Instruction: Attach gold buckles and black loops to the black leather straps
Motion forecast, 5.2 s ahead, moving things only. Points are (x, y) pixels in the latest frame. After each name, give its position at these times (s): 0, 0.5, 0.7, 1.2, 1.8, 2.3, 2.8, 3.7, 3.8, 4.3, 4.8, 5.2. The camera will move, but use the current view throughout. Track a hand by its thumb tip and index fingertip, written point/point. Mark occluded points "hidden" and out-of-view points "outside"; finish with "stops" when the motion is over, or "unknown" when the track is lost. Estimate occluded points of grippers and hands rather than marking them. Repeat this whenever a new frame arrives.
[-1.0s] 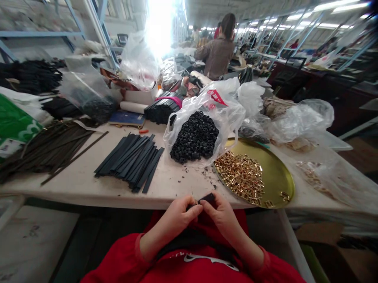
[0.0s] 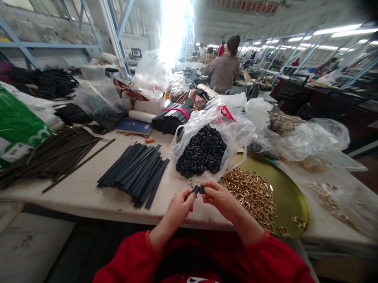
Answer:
black leather strap: (196, 190) (216, 241) (219, 243) (209, 229) (215, 233) (223, 264) (215, 241) (192, 207) (192, 209) (198, 207) stops
black leather strap: hidden hidden hidden hidden hidden hidden hidden (163, 167) (164, 166) (174, 211) (196, 196) (206, 211)
left hand: (194, 194)/(195, 200) (206, 220)/(207, 229) (207, 224)/(211, 221) (204, 217)/(198, 215) (211, 228)/(208, 223) (213, 250)/(218, 244) (210, 240)/(214, 233) (161, 174)/(158, 173) (160, 174)/(158, 173) (183, 194)/(182, 188) (194, 201)/(194, 205) (205, 217)/(206, 216)
right hand: (204, 188)/(202, 186) (211, 215)/(206, 211) (210, 217)/(207, 214) (213, 216)/(207, 216) (213, 214)/(217, 215) (215, 237)/(213, 240) (212, 230)/(208, 231) (206, 201)/(205, 199) (209, 201)/(207, 199) (204, 177)/(202, 177) (205, 189)/(202, 186) (206, 216)/(205, 214)

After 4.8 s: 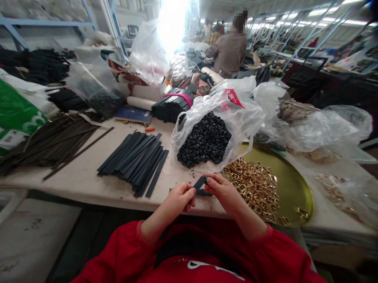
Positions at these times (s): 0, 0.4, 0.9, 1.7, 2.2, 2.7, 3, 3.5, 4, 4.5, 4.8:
black leather strap: (197, 186) (207, 201) (210, 200) (206, 185) (207, 193) (205, 199) (207, 205) (211, 202) (213, 211) (214, 209) (209, 210)
gold buckle: hidden hidden hidden (216, 194) (220, 200) (216, 213) (215, 213) (220, 198) (219, 206) stops
left hand: (196, 191)/(195, 195) (206, 207)/(207, 206) (207, 205)/(208, 211) (212, 192)/(208, 193) (209, 200)/(207, 203) (211, 207)/(209, 207) (210, 210)/(210, 210) (209, 208)/(204, 215) (212, 216)/(211, 222) (214, 215)/(214, 220) (213, 217)/(214, 220)
right hand: (207, 179)/(204, 176) (207, 206)/(206, 203) (238, 177)/(239, 177) (215, 205)/(209, 191) (218, 219)/(207, 195) (218, 230)/(206, 205) (213, 224)/(204, 210) (225, 200)/(220, 194) (223, 203)/(216, 202) (224, 202)/(216, 198) (219, 205)/(218, 209)

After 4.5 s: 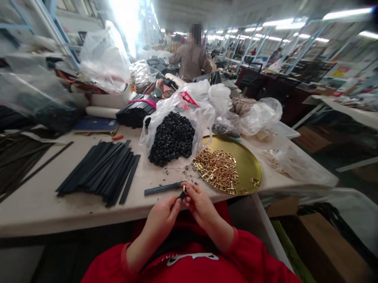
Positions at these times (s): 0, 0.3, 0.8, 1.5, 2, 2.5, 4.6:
black leather strap: (181, 197) (174, 199) (176, 195) (178, 189) (173, 182) (166, 184) (160, 206)
gold buckle: (184, 190) (184, 192) (180, 203) (174, 193) hidden hidden hidden
left hand: (181, 201)/(184, 207) (181, 203)/(183, 206) (178, 200)/(178, 207) (180, 197)/(174, 200) (174, 187)/(173, 194) (169, 188)/(168, 195) (172, 203)/(168, 201)
right hand: (186, 188)/(182, 187) (184, 192)/(186, 196) (183, 191)/(183, 199) (178, 197)/(181, 200) (208, 152)/(206, 153) (182, 153)/(181, 152) (176, 202)/(173, 204)

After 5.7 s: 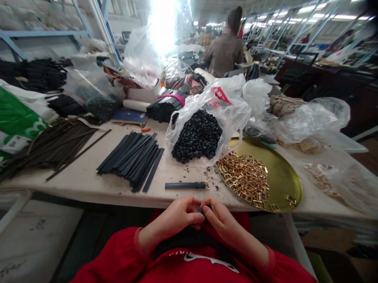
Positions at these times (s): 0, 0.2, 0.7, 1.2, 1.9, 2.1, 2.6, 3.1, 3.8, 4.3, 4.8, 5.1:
black leather strap: (200, 210) (198, 205) (180, 186) (176, 184) stops
black leather strap: hidden hidden (158, 154) (173, 172) (165, 202) (164, 199) (187, 181) (201, 192) (196, 174) (193, 175) (192, 186) (196, 186)
gold buckle: hidden hidden hidden hidden hidden hidden hidden hidden (220, 162) (201, 184) (200, 194) (200, 195)
left hand: (203, 219)/(205, 212) (198, 213)/(199, 223) (158, 160)/(161, 163) (165, 167)/(165, 162) (176, 179)/(180, 177) (173, 178)/(177, 177) (183, 185)/(185, 195) (197, 190)/(197, 195) (198, 177)/(194, 185) (202, 182)/(199, 186) (199, 193)/(197, 196) (197, 191)/(195, 201)
right hand: (205, 207)/(202, 209) (203, 204)/(198, 201) (195, 176)/(193, 178) (191, 185)/(189, 179) (185, 162)/(181, 159) (185, 159)/(182, 158) (193, 175)/(193, 175) (196, 195)/(198, 187) (224, 165)/(221, 166) (206, 183)/(204, 188) (203, 197)/(203, 204) (203, 197)/(202, 185)

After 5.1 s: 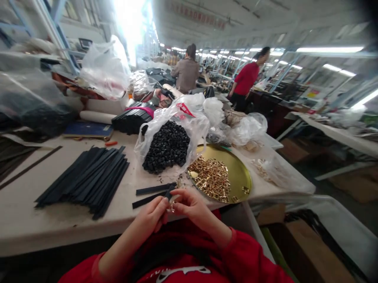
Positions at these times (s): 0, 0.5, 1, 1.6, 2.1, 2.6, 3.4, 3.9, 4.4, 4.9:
black leather strap: (168, 196) (175, 204) (175, 204) (171, 206) (172, 206) (175, 204) (168, 199) (161, 184) (166, 195) (167, 208)
gold buckle: (172, 204) (178, 197) (180, 197) (176, 200) (168, 209) (168, 209) hidden hidden hidden hidden
left hand: (169, 200)/(169, 212) (171, 209)/(174, 210) (173, 210)/(174, 208) (170, 212)/(175, 213) (171, 212)/(170, 216) (172, 211)/(170, 218) (169, 202)/(166, 197) (160, 184)/(160, 191) (166, 198)/(167, 206) (165, 213)/(169, 204)
right hand: (175, 205)/(174, 194) (181, 195)/(180, 193) (181, 196)/(181, 194) (178, 202)/(177, 197) (171, 209)/(176, 210) (176, 206)/(175, 210) (168, 198)/(168, 201) (174, 164)/(175, 165) (172, 190)/(173, 190) (172, 206)/(170, 206)

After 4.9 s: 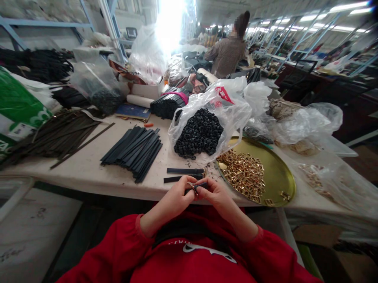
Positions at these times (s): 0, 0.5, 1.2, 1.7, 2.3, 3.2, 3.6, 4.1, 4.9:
black leather strap: (196, 187) (192, 192) (201, 196) (200, 209) (201, 215) (194, 190) (195, 169) (175, 175) (184, 172)
left hand: (193, 191)/(197, 184) (196, 193)/(192, 192) (203, 201)/(201, 198) (203, 214)/(203, 211) (201, 217)/(196, 228) (196, 191)/(194, 201) (192, 171)/(192, 172) (208, 177)/(212, 170) (231, 169)/(232, 170)
right hand: (201, 186)/(198, 186) (200, 192)/(197, 195) (204, 190)/(203, 192) (203, 205)/(203, 208) (205, 209)/(203, 211) (199, 187)/(193, 180) (195, 169)/(196, 163) (272, 191)/(284, 184) (235, 170)/(243, 165)

